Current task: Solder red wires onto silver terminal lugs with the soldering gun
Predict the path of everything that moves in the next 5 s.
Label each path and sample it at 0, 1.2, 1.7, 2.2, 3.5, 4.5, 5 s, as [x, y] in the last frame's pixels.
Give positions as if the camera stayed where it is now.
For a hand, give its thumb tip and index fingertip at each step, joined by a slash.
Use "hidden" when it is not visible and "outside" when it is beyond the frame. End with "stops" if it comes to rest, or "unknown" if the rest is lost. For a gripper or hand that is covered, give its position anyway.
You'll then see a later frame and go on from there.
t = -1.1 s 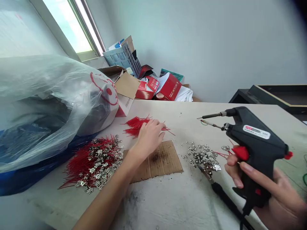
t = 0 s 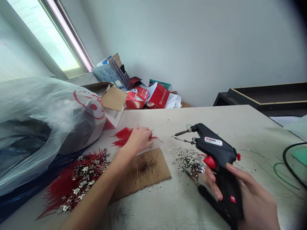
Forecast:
black and red soldering gun: [218, 152] [210, 157] hidden hidden [269, 144] [239, 148] hidden
left hand: [150, 139]/[149, 138] [136, 170]/[134, 174] [143, 170]/[142, 166] [153, 187]/[151, 155] [203, 166]/[198, 159] [151, 165]/[152, 165] [153, 165]/[157, 165]
right hand: [228, 162]/[214, 173] [220, 162]/[208, 166] unknown

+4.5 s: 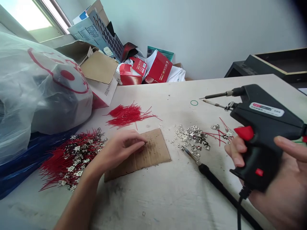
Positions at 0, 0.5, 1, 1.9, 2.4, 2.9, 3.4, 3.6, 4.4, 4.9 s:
black and red soldering gun: [265, 125] hidden hidden [241, 131] [238, 133] [237, 133] [236, 134] [235, 136] stops
left hand: [146, 145]/[147, 145] [149, 144]/[153, 144] [147, 145]/[155, 141] [145, 147]/[151, 148] [146, 149]/[148, 149] [146, 148]/[150, 148] [146, 149]/[146, 150] stops

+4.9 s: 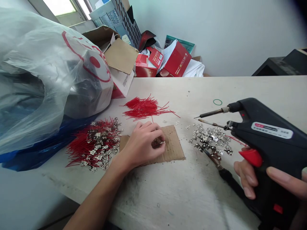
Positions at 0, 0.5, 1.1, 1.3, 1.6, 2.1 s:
black and red soldering gun: [274, 145] [273, 148] [262, 150] [260, 150] [262, 149] hidden
left hand: [162, 142]/[162, 143] [162, 142]/[161, 142] [157, 142]/[155, 142] [148, 147]/[146, 147] [144, 150]/[143, 153] [141, 155]/[140, 157]
right hand: [258, 169]/[250, 176] [252, 165]/[256, 181] [244, 166]/[237, 172] [244, 166]/[233, 167] [246, 165]/[235, 164] unknown

